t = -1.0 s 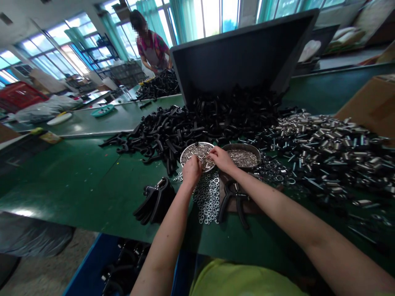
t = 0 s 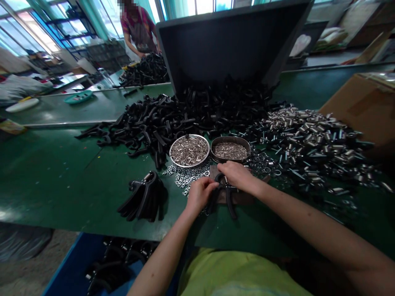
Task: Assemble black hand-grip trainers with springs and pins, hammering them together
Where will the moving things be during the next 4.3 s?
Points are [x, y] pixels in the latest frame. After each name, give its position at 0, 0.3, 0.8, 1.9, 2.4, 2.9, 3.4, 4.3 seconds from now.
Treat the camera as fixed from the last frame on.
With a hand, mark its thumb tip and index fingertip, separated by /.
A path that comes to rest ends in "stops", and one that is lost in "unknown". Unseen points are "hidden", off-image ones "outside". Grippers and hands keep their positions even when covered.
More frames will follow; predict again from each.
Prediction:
wooden-handled hammer: hidden hidden [278, 192] [292, 212] [298, 223] [298, 218] stops
left hand: [217, 183]/[216, 187] [224, 183]/[222, 184] [227, 186]/[224, 186] [216, 195]/[219, 185] [217, 194]/[221, 183] unknown
right hand: [223, 173]/[219, 172] [244, 181]/[242, 176] [261, 183]/[252, 175] [272, 199]/[263, 187] [266, 203]/[260, 190] [241, 158]/[239, 159] [234, 150]/[234, 153] [229, 172]/[229, 173]

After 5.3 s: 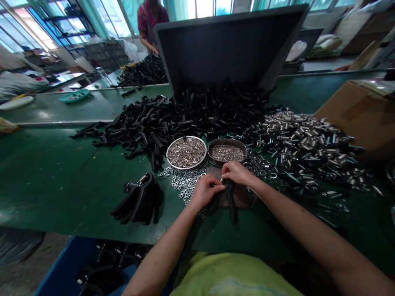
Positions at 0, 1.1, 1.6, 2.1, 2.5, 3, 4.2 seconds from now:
wooden-handled hammer: [292, 221] [292, 221] [292, 221] [292, 221] [292, 221] [292, 221] [267, 199]
left hand: [224, 187]/[222, 187] [218, 191]/[218, 192] [218, 191]/[218, 192] [218, 191]/[218, 192] [226, 190]/[224, 189] [226, 190]/[222, 189] [219, 198]/[224, 189]
right hand: [223, 176]/[223, 176] [234, 175]/[235, 175] [232, 180]/[233, 180] [240, 178]/[241, 176] [240, 154]/[236, 153] [255, 169]/[244, 163] [249, 188]/[241, 178]

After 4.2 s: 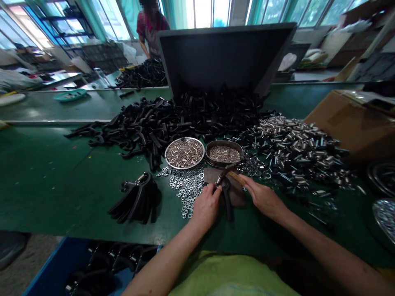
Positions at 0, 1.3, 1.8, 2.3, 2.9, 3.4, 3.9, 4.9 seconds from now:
black hand-grip trainer: [223, 192] [132, 190] hidden hidden hidden hidden hidden hidden
stack of black hand-grip trainers: [135, 199] [138, 195] [137, 197] [126, 190] [136, 204] [144, 204] [105, 245] [109, 291]
wooden-handled hammer: [262, 196] [277, 207] [267, 200] stops
left hand: [217, 196]/[222, 188] [132, 188]/[130, 188] [113, 189]/[125, 202] [116, 207]/[128, 198] [142, 229]/[147, 211] [154, 226]/[153, 210] [105, 273]/[105, 251] [106, 286]/[112, 285]
right hand: [246, 186]/[238, 177] [252, 205]/[249, 196] [139, 185]/[144, 183] [119, 200]/[125, 174] [118, 225]/[138, 181] [130, 229]/[142, 183] [105, 269]/[104, 216] [134, 253]/[115, 233]

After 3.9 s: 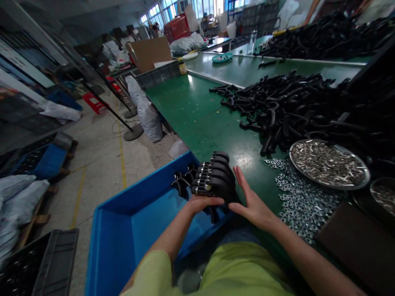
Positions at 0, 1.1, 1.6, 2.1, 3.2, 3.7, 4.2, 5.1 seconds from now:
stack of black hand-grip trainers: [214, 181] [185, 197] hidden hidden hidden hidden hidden hidden
black plastic grip handle: hidden hidden hidden hidden [387, 149] [281, 183] [278, 186] [367, 265]
left hand: [223, 203]/[221, 187] [188, 196]/[190, 198] unknown
right hand: [228, 203]/[239, 167] [228, 205]/[228, 181] [232, 211]/[230, 188] [337, 246]/[323, 225] outside outside outside outside

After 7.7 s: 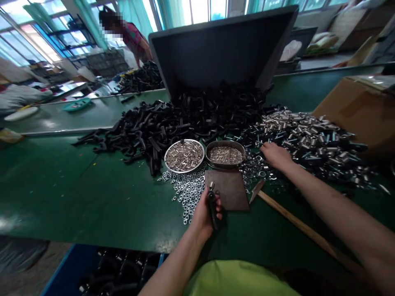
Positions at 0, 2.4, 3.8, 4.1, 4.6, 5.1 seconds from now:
black plastic grip handle: [213, 210] hidden [216, 197] [217, 199] stops
silver metal spring: [212, 187] hidden hidden hidden [225, 186] [225, 187]
adjusting screw with black knob: hidden [217, 191] [221, 199] stops
right hand: [266, 153]/[260, 156] [218, 186]/[217, 188] [224, 185]/[219, 186] [219, 192]/[215, 193] [221, 160]/[218, 160] [221, 159]/[223, 159]

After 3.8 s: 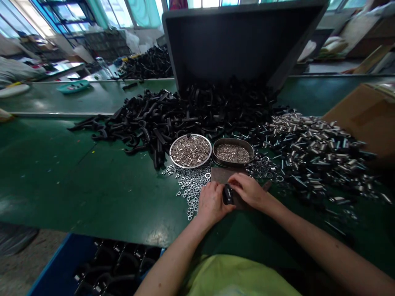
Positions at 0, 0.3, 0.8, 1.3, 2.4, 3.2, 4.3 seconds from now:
wooden-handled hammer: [299, 216] [299, 216] [299, 216] [299, 216] [299, 216] hidden [286, 210]
black plastic grip handle: [225, 196] [226, 197] [227, 197] [228, 197] [223, 205] [222, 202] [227, 197]
silver metal spring: hidden hidden [234, 185] [234, 186] [223, 180] [229, 179] [236, 188]
adjusting screw with black knob: [229, 198] [228, 200] [230, 201] [231, 200] [217, 188] [228, 188] [231, 200]
left hand: [234, 208]/[226, 190] [233, 206]/[225, 190] [235, 208]/[230, 186] [234, 208]/[230, 186] [213, 183]/[222, 188] [225, 188]/[227, 183] [234, 210]/[226, 191]
right hand: [233, 184]/[228, 185] [228, 190]/[224, 191] [230, 158]/[226, 158] [229, 157]/[230, 158] [232, 188]/[231, 189] [235, 187]/[232, 183] [277, 202]/[265, 189]

